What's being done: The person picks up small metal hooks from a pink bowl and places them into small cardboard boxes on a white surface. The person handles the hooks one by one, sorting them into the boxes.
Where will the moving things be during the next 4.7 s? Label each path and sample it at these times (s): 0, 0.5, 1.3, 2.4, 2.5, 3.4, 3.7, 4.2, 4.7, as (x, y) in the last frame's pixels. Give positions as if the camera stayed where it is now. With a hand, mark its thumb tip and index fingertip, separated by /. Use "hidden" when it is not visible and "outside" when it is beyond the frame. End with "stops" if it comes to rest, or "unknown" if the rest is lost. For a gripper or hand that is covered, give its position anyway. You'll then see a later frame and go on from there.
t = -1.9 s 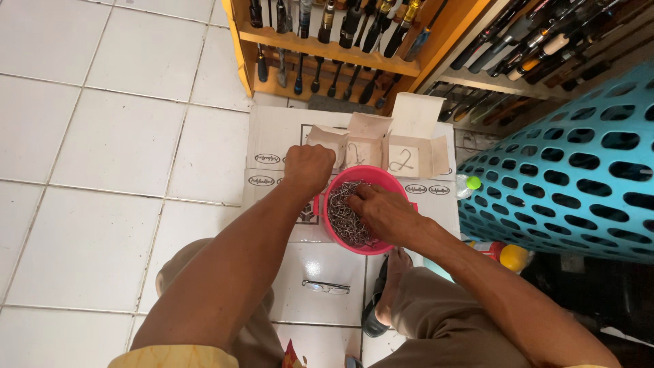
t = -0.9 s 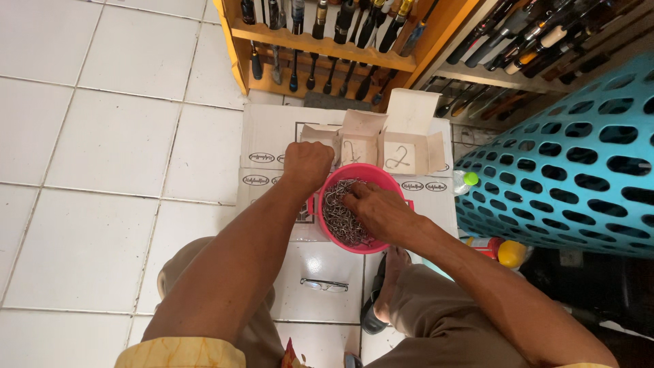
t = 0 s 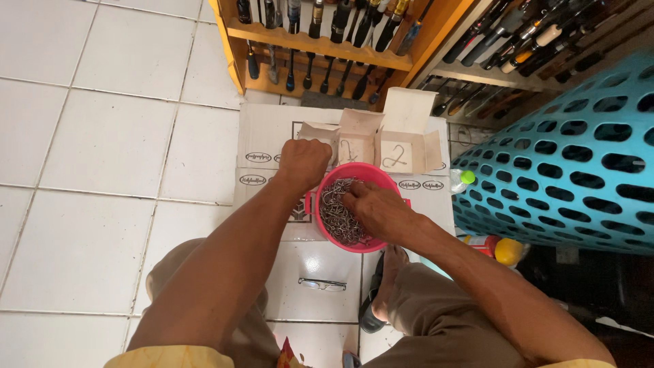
metal fishing hook: hidden hidden hidden hidden hidden hidden (325, 162) (337, 168) (338, 165)
metal fishing hook: hidden hidden hidden hidden hidden hidden (364, 183) (367, 178) (411, 156)
left hand: (317, 161)/(315, 162) (328, 151)/(323, 156) (337, 154)/(328, 159) (331, 175)/(329, 177) (332, 173)/(328, 176) (323, 155)/(331, 162) (345, 138)/(342, 160) (362, 141)/(354, 170) (343, 159)/(345, 166)
right hand: (359, 216)/(347, 203) (401, 163)/(403, 159) (403, 169)/(400, 163) (370, 205)/(359, 203) (371, 202)/(361, 201) (372, 197)/(367, 196) (371, 185)/(363, 181) (371, 180)/(364, 179) (425, 147)/(422, 141)

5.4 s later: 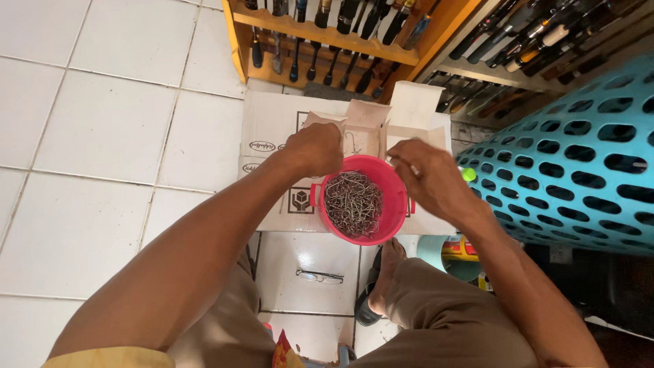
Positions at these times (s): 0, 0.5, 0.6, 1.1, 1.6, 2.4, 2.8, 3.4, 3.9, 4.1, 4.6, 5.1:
metal fishing hook: hidden hidden hidden hidden hidden hidden hidden hidden (354, 178) (355, 175) (354, 152) hidden
metal fishing hook: hidden hidden hidden hidden hidden hidden (364, 185) (362, 182) (363, 180) (364, 179) (427, 133) (415, 144)
left hand: (335, 158)/(332, 161) (333, 168)/(334, 163) (333, 169)/(334, 165) (333, 169)/(334, 166) (333, 168)/(333, 165) (344, 158)/(336, 165) (347, 163)/(348, 172) (352, 182)/(355, 187) (355, 173)/(358, 181) (358, 174)/(361, 179) (348, 157)/(355, 161) (343, 156)/(346, 167)
right hand: (396, 165)/(386, 155) (372, 199)/(361, 195) (372, 198)/(363, 195) (375, 194)/(367, 191) (383, 208)/(372, 207) (378, 211)/(360, 203) (372, 190)/(364, 191) (368, 191)/(362, 192) (369, 189)/(362, 190) (368, 193)/(361, 190) (426, 148)/(426, 145) (385, 176)/(367, 170)

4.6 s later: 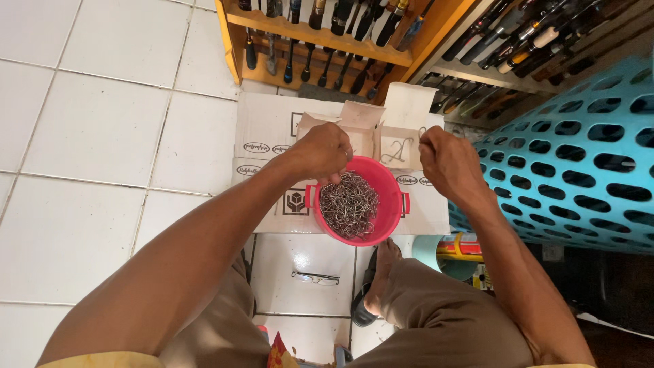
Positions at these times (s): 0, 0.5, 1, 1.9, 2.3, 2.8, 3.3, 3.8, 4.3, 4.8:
metal fishing hook: (348, 152) hidden hidden hidden hidden hidden (353, 178) (351, 176) stops
metal fishing hook: (421, 133) (409, 144) (396, 155) (396, 155) (396, 155) hidden hidden hidden hidden hidden
metal fishing hook: hidden hidden hidden hidden (365, 184) (362, 188) (360, 181) (358, 180) (355, 181) (351, 186)
left hand: (343, 157)/(350, 162) (338, 157)/(340, 167) (338, 160)/(339, 172) (338, 159)/(340, 170) (337, 161)/(340, 171) (348, 160)/(352, 166) (353, 177)/(359, 179) (350, 174)/(355, 180) (349, 181)/(353, 183) (345, 180)/(351, 178)
right hand: (420, 148)/(420, 145) (380, 177)/(362, 171) (363, 201)/(358, 201) (370, 199)/(356, 197) (375, 184)/(363, 187) (376, 182)/(363, 182) (372, 174)/(361, 170) (368, 172)/(359, 170) (363, 174)/(352, 171) (360, 175)/(350, 171)

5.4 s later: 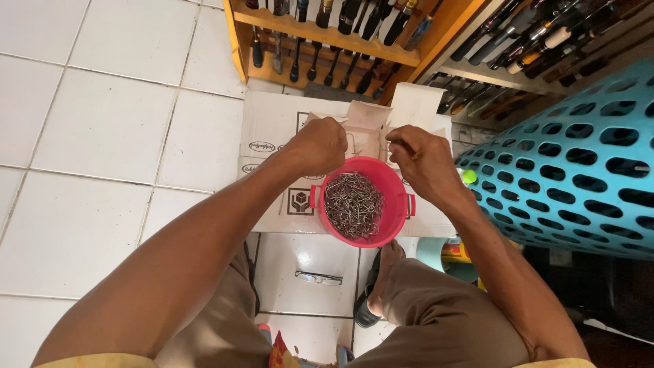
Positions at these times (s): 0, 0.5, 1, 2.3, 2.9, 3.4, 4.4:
metal fishing hook: hidden hidden hidden hidden (363, 165) (362, 184) (357, 187)
metal fishing hook: hidden hidden hidden hidden (375, 191) (368, 182) (364, 182)
left hand: (336, 155)/(341, 159) (334, 153)/(341, 159) (334, 146)/(339, 154) (338, 133)/(348, 141) (361, 165)/(371, 168) (360, 183)/(372, 182) (359, 186)/(368, 192)
right hand: (394, 147)/(385, 139) (389, 141)/(383, 132) (359, 204)/(349, 194) (383, 199)/(375, 191) (389, 197)/(375, 192) (381, 180)/(366, 175) (378, 180)/(364, 174)

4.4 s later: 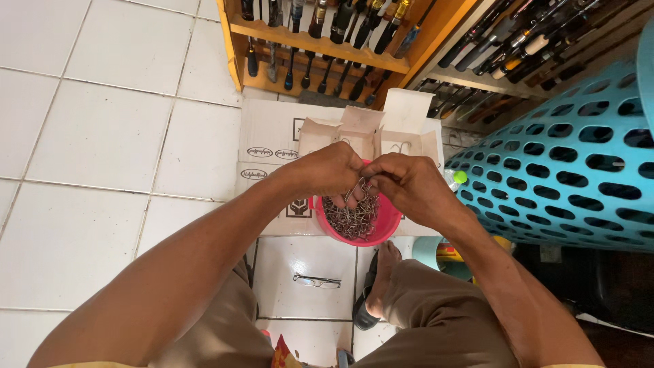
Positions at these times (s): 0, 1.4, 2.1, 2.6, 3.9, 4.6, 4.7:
metal fishing hook: (354, 187) (354, 188) (359, 182) (357, 170) (343, 158) stops
metal fishing hook: (361, 182) (363, 181) (369, 176) (416, 150) (400, 154) stops
left hand: (356, 186)/(365, 192) (355, 190)/(368, 193) (353, 184)/(365, 184) (346, 171)/(359, 171) (336, 160)/(345, 156) stops
right hand: (374, 179)/(361, 175) (373, 180)/(360, 176) (387, 175)/(373, 168) (438, 150)/(432, 142) (364, 207)/(351, 205) (371, 202)/(366, 202) (370, 203)/(366, 201)

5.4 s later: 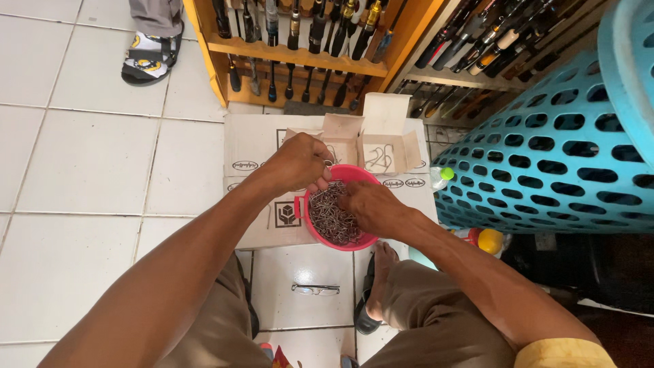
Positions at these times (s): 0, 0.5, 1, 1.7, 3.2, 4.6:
metal fishing hook: (328, 163) (327, 162) (337, 168) (338, 167) (324, 149) (329, 152)
metal fishing hook: hidden (343, 186) (343, 183) (345, 173) (364, 151) (380, 158)
left hand: (319, 166)/(329, 162) (319, 166)/(329, 163) (332, 176)/(339, 170) (336, 164)/(343, 169) (319, 148)/(327, 149) (319, 154)/(328, 154)
right hand: (356, 207)/(347, 209) (354, 192)/(350, 191) (347, 191)/(345, 190) (349, 185)/(342, 173) (369, 153)/(363, 152) (338, 211)/(331, 211)

